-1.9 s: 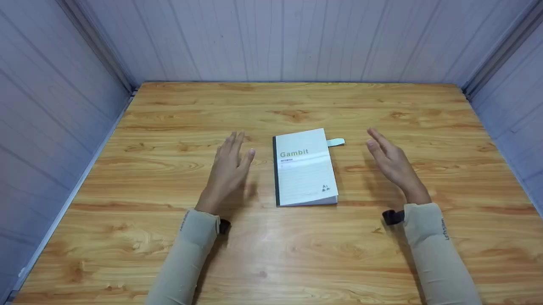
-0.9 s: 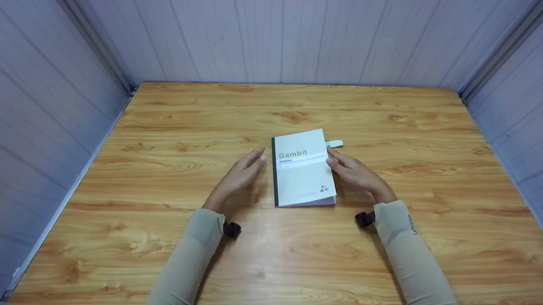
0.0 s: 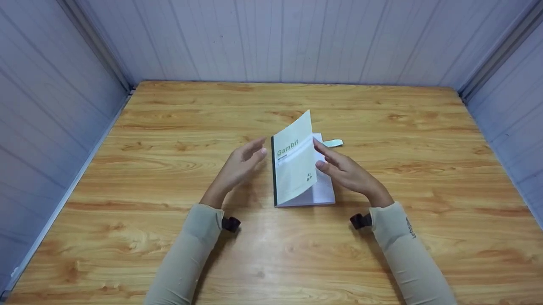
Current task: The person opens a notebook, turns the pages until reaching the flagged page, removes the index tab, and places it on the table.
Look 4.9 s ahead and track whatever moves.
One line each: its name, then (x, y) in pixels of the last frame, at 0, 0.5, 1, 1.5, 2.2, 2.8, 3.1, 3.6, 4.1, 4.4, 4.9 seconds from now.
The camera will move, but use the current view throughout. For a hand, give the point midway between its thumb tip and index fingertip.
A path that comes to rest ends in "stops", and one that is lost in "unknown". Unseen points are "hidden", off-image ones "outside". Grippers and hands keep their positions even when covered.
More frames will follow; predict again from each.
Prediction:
white Gambit notebook: (301, 167) (301, 168) (302, 169) (293, 166) (288, 165) (294, 166) stops
left hand: (263, 142) (269, 139) (272, 140) (258, 148) (244, 162) (252, 176) stops
right hand: (312, 149) (292, 160) (282, 169) (295, 168) (316, 178) (328, 178) unknown

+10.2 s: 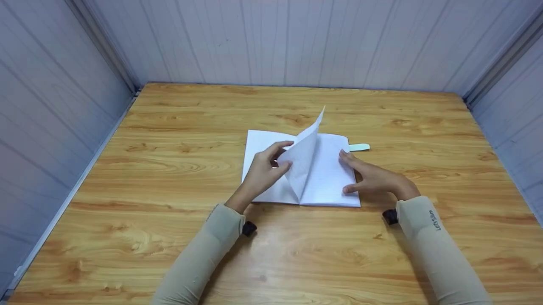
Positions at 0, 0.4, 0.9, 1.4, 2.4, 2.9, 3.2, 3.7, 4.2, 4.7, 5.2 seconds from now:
left hand: (290, 152) (278, 152) (266, 154) (262, 157) (256, 178) (255, 177) (255, 177) (256, 177) (260, 175) (288, 172) (314, 179)

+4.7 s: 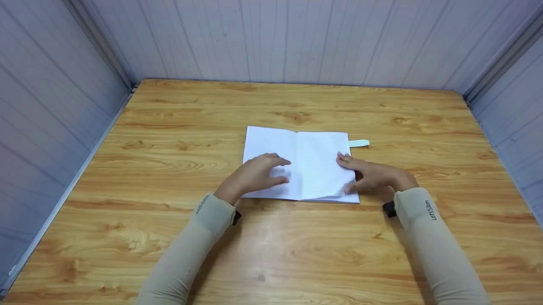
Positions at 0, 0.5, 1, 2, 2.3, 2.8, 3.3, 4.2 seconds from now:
left hand: (287, 171) (313, 178) (327, 185) (328, 185) (327, 178) (322, 164) (309, 151) (284, 149)

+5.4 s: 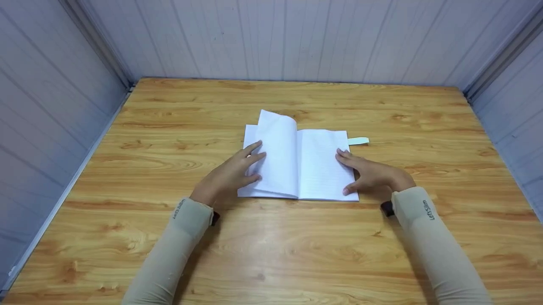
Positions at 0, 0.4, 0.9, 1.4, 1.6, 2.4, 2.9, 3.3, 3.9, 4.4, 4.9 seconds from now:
left hand: (261, 165) (255, 173) (251, 176) stops

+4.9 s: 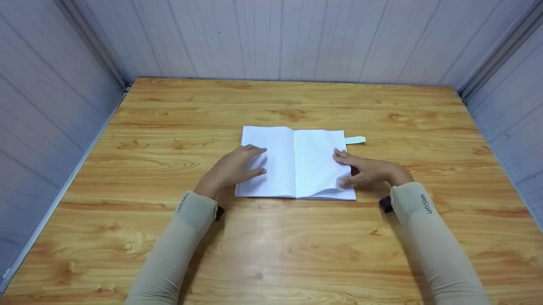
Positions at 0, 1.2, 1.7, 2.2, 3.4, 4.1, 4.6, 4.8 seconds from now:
left hand: (263, 159) (321, 171) (327, 177) (332, 182) (328, 180) (321, 161) (310, 148) (305, 146)

